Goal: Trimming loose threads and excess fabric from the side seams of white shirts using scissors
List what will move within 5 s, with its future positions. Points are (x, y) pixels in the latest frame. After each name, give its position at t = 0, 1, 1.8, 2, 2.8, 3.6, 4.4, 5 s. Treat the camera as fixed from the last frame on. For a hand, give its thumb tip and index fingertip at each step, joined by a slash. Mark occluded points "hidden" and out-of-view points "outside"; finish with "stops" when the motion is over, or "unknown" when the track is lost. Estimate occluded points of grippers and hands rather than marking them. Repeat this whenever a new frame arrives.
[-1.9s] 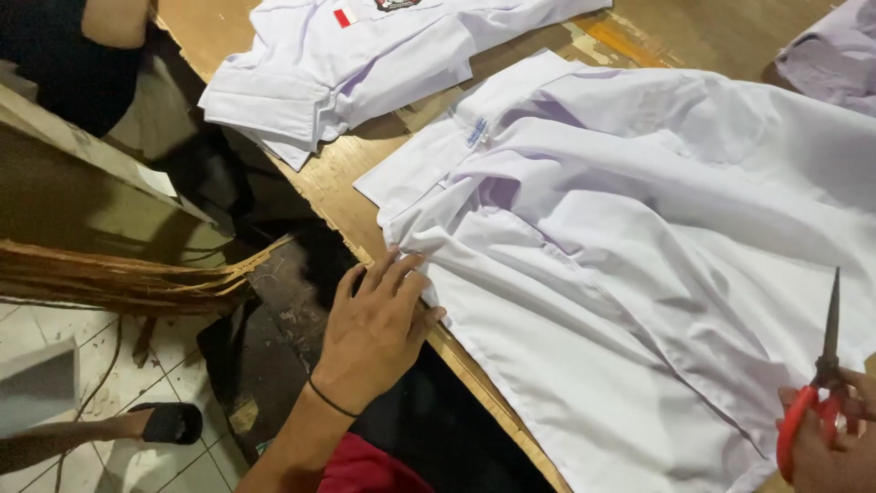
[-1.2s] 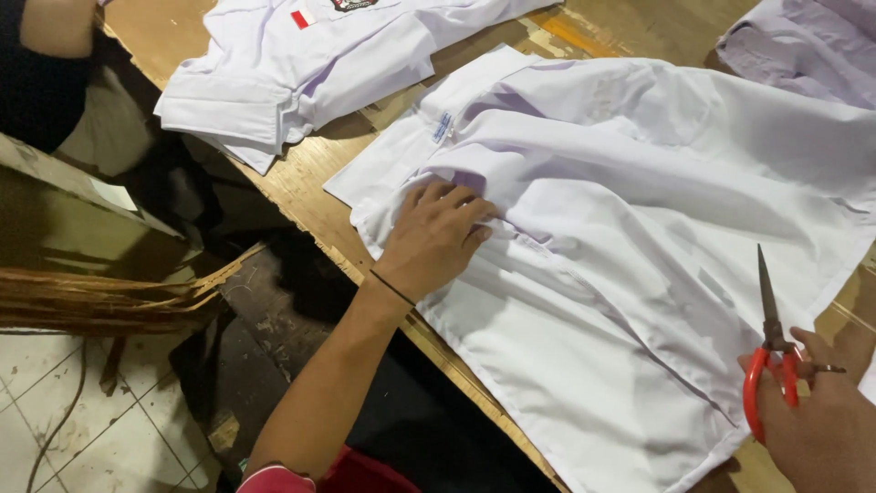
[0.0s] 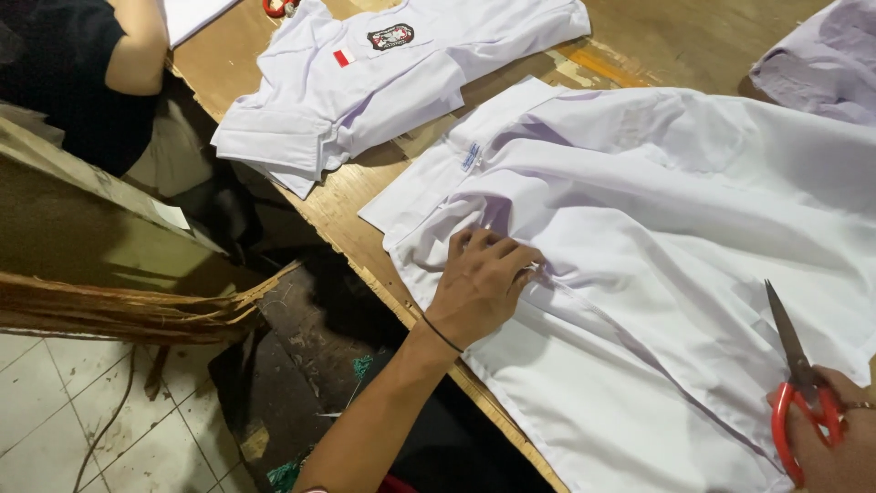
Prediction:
red-handled scissors: (801, 377) (802, 377) outside outside outside outside outside outside
inside-out white shirt: (630, 274) (637, 273) (648, 284) (640, 273) (640, 273) (624, 261) (623, 250) (607, 251)
left hand: (528, 273)/(536, 267) (529, 268)/(532, 266) (544, 276)/(542, 252) (556, 344)/(562, 308) (443, 272)/(436, 221) (631, 291)/(612, 237) (640, 235)/(669, 219) (690, 393)/(707, 399)
right hand: (773, 396)/(795, 378) (789, 399)/(808, 380) outside outside outside outside outside outside

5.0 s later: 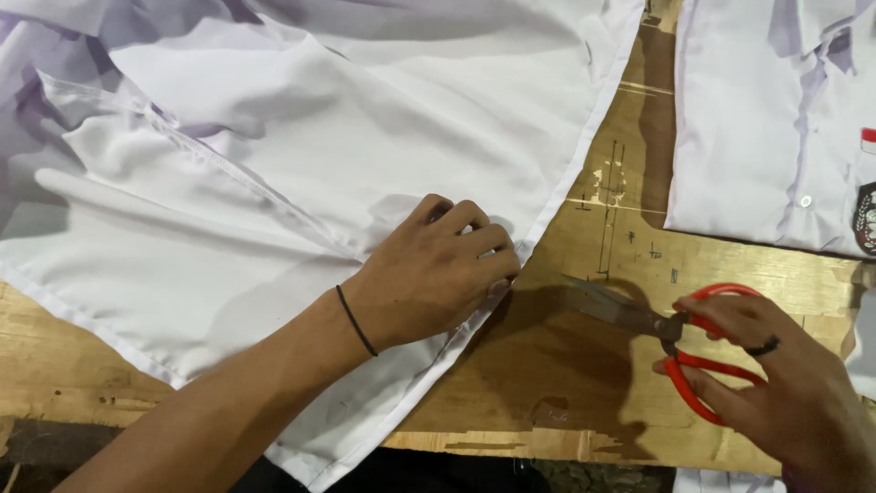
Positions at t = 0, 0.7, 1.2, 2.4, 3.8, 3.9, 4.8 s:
red-handled scissors: (662, 327) (608, 297) (605, 297) (599, 296) (648, 201) (627, 213) (584, 292)
inside-out white shirt: (294, 171) (313, 165) (314, 169) (317, 170) (286, 233) (286, 223) (328, 197)
left hand: (487, 267)/(501, 267) (498, 251)/(500, 263) (495, 279)/(505, 258) (476, 257)/(497, 268) (340, 443)/(311, 400) (340, 420)/(326, 407) (408, 322)/(425, 312)
right hand: (678, 369)/(680, 305) (639, 335)/(628, 272) (640, 322)/(628, 301) (623, 327)/(623, 277) (633, 231)/(644, 224) (611, 238)/(625, 215) (597, 325)/(587, 264)

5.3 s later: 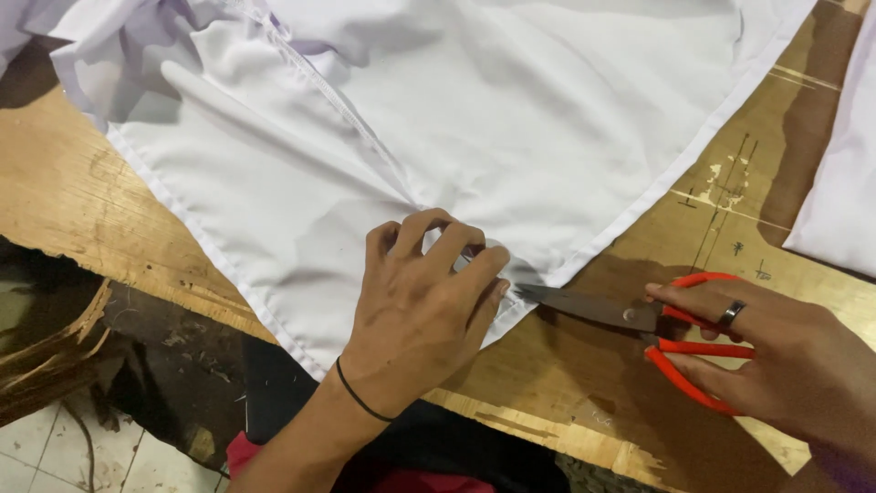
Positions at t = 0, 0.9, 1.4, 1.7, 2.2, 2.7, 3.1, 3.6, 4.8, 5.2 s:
red-handled scissors: (639, 316) (632, 313) (653, 301) (644, 315) (631, 313) (623, 315) (784, 217) (869, 189) (587, 225) (634, 246)
inside-out white shirt: (424, 123) (417, 132) (416, 132) (413, 132) (413, 132) (411, 133) (401, 103) (401, 103) (441, 128) (450, 143)
left hand: (496, 276)/(495, 267) (470, 266)/(481, 274) (500, 287)/(511, 270) (489, 272)/(496, 286) (499, 273)/(498, 281) (494, 272)/(501, 281) (506, 384)/(499, 376) (511, 366)/(511, 284) (366, 416)/(349, 424) (374, 440)/(369, 424)
right hand: (666, 357)/(653, 288) (663, 353)/(648, 287) (688, 341)/(673, 272) (672, 355)/(662, 287) (661, 354)/(646, 289) (662, 357)/(643, 289) (793, 255)/(820, 198) (850, 228)/outside (591, 272)/(606, 194) (627, 292)/(665, 218)

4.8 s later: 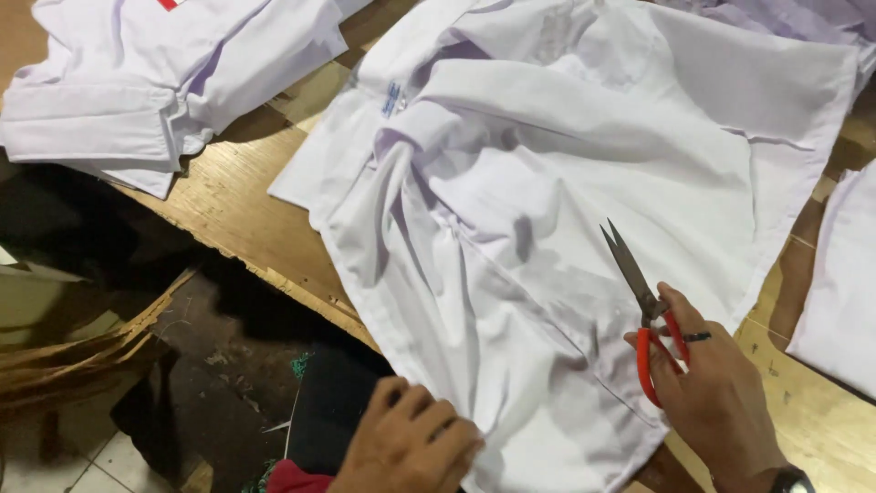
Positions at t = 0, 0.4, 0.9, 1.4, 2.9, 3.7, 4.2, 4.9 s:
red-handled scissors: (649, 307) (678, 330) (719, 350) (697, 331) (619, 267) (628, 253) (641, 249) (642, 249)
inside-out white shirt: (561, 219) (566, 230) (560, 245) (564, 237) (542, 252) (552, 251) (552, 251) (562, 255)
left hand: (479, 429)/(463, 434) (497, 445)/(494, 430) (368, 318)/(367, 269) (407, 279)/(404, 252) (364, 406)/(376, 371) (474, 294)/(471, 278) (480, 300)/(464, 241) (512, 310)/(530, 240)
right hand: (652, 343)/(663, 287) (673, 365)/(702, 312) (716, 383)/(741, 340) (677, 367)/(718, 314) (623, 295)/(636, 245) (627, 286)/(650, 235) (633, 278)/(658, 231) (639, 280)/(657, 232)

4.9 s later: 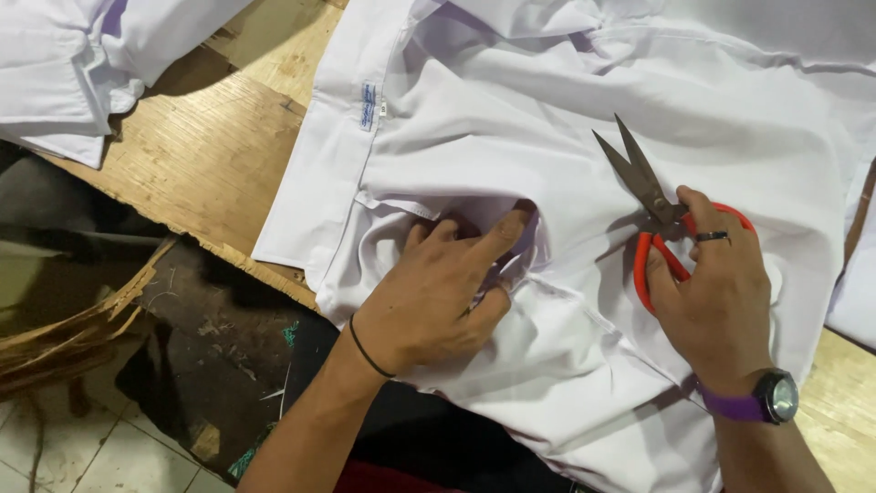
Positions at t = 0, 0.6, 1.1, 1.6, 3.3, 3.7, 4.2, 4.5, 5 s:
red-handled scissors: (662, 212) (663, 213) (662, 215) (664, 215) (764, 354) (519, 250) (498, 238) (496, 254) (472, 237)
inside-out white shirt: (568, 219) (564, 215) (567, 217) (579, 218) (566, 209) (563, 192) (536, 185) stops
left hand: (503, 293)/(526, 209) (500, 309)/(503, 209) (502, 317)/(518, 285) (496, 343)/(525, 307) (350, 214)/(364, 200) (349, 205)/(354, 178) (335, 180)/(341, 179) (325, 168)/(332, 177) (322, 172)/(332, 178)
right hand: (656, 250)/(682, 192) (651, 248)/(684, 192) (650, 249)/(683, 194) (653, 250)/(685, 194) (760, 352)/(756, 337) (509, 293)/(523, 215) (509, 283)/(509, 212) (512, 295)/(523, 213) (491, 268)/(496, 210)

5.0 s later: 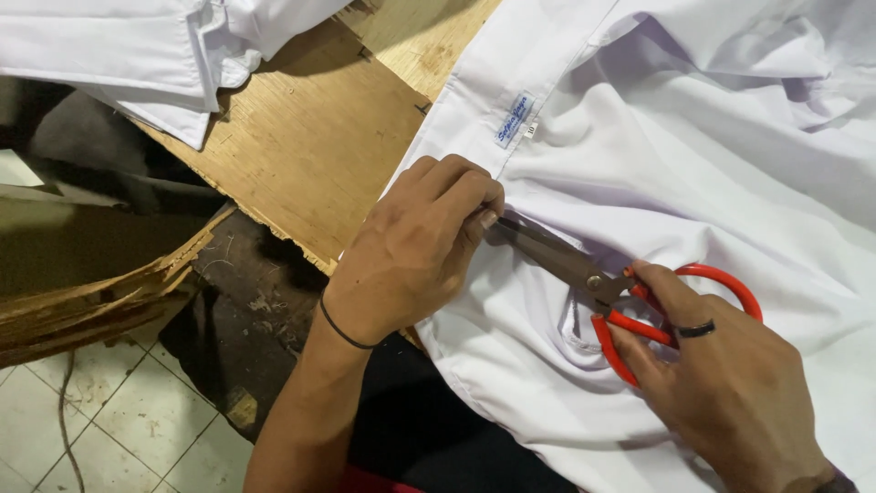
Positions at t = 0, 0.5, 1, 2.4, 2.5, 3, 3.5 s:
red-handled scissors: (602, 288) (596, 284) (593, 284) (648, 262) (649, 260) (648, 260) (656, 276)
inside-out white shirt: (657, 226) (661, 227) (665, 223) (633, 267) stops
left hand: (480, 207)/(490, 218) (484, 209)/(493, 218) (484, 211)/(493, 222) (378, 352)/(353, 308) (401, 349)/(371, 318) (375, 315)/(359, 319) (511, 461)/(510, 415)
right hand: (618, 327)/(642, 265) (621, 312)/(638, 262) (617, 316)/(627, 248) (649, 304)/(687, 235) (652, 307)/(688, 235) (649, 306)/(685, 240) (647, 313)/(695, 254)

